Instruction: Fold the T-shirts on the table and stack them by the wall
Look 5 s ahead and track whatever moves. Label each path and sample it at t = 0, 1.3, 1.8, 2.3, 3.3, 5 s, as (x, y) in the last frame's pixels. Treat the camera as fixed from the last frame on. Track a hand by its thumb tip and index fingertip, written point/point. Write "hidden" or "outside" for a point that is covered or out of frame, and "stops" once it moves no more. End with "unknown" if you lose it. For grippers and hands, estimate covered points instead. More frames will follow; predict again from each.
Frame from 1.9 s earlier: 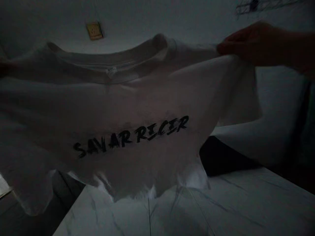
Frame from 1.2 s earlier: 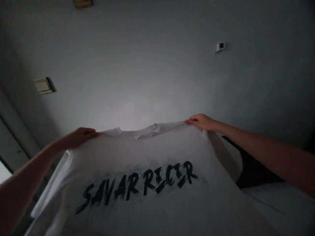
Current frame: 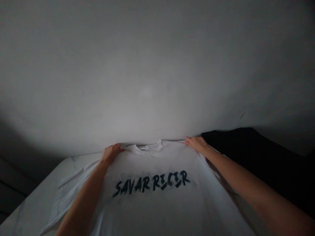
white T-shirt with dark lettering: (155, 203) outside outside outside outside (161, 221)

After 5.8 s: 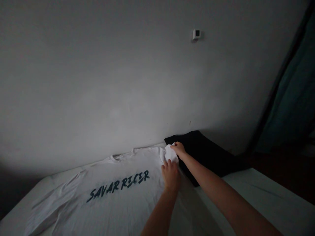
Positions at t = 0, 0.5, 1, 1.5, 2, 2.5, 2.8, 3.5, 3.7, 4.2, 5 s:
white T-shirt with dark lettering: (121, 203) (120, 206) (121, 210) (121, 210) (126, 218) (130, 215) (131, 216) (138, 213) (139, 212) (138, 217) (135, 218)
left hand: (174, 167)/(175, 165) (179, 169)/(182, 167) (171, 172)/(164, 163) (42, 207)/(38, 206) unknown
right hand: (171, 146)/(171, 147) (181, 145)/(179, 143) (161, 159)/(158, 153) (129, 171)/(127, 170) (52, 221)/(49, 224) (57, 221)/(56, 215) (57, 221)/(56, 215) (57, 224)/(56, 220) (54, 226)/(55, 221) (46, 233)/(50, 220) (92, 193)/(92, 186)

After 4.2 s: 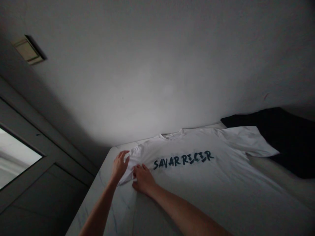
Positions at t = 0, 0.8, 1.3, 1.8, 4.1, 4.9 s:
white T-shirt with dark lettering: (193, 188) (186, 189) (188, 185) (181, 189) (181, 189) (185, 178)
left hand: (128, 157)/(130, 152) (120, 177)/(115, 175) (118, 182)/(118, 185) (154, 147)/(153, 142) (140, 175)/(138, 176) (161, 135)/(160, 135)
right hand: (133, 184)/(132, 176) (156, 162)/(153, 157) (129, 162)/(126, 158) (165, 145)/(162, 140) (259, 168)/(260, 174) (183, 131)/(183, 130)

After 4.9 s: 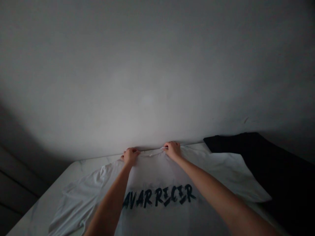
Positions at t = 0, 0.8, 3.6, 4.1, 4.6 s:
white T-shirt with dark lettering: (160, 210) (161, 220) outside outside outside
left hand: (138, 152)/(137, 152) (149, 167)/(143, 157) unknown
right hand: (164, 149)/(164, 148) (160, 167)/(164, 155) (142, 151)/(145, 151) (160, 160)/(157, 160) (156, 169)/(162, 161)

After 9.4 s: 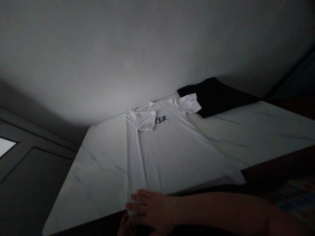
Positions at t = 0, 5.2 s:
right hand: outside/(131, 218) (158, 102)/(154, 101)

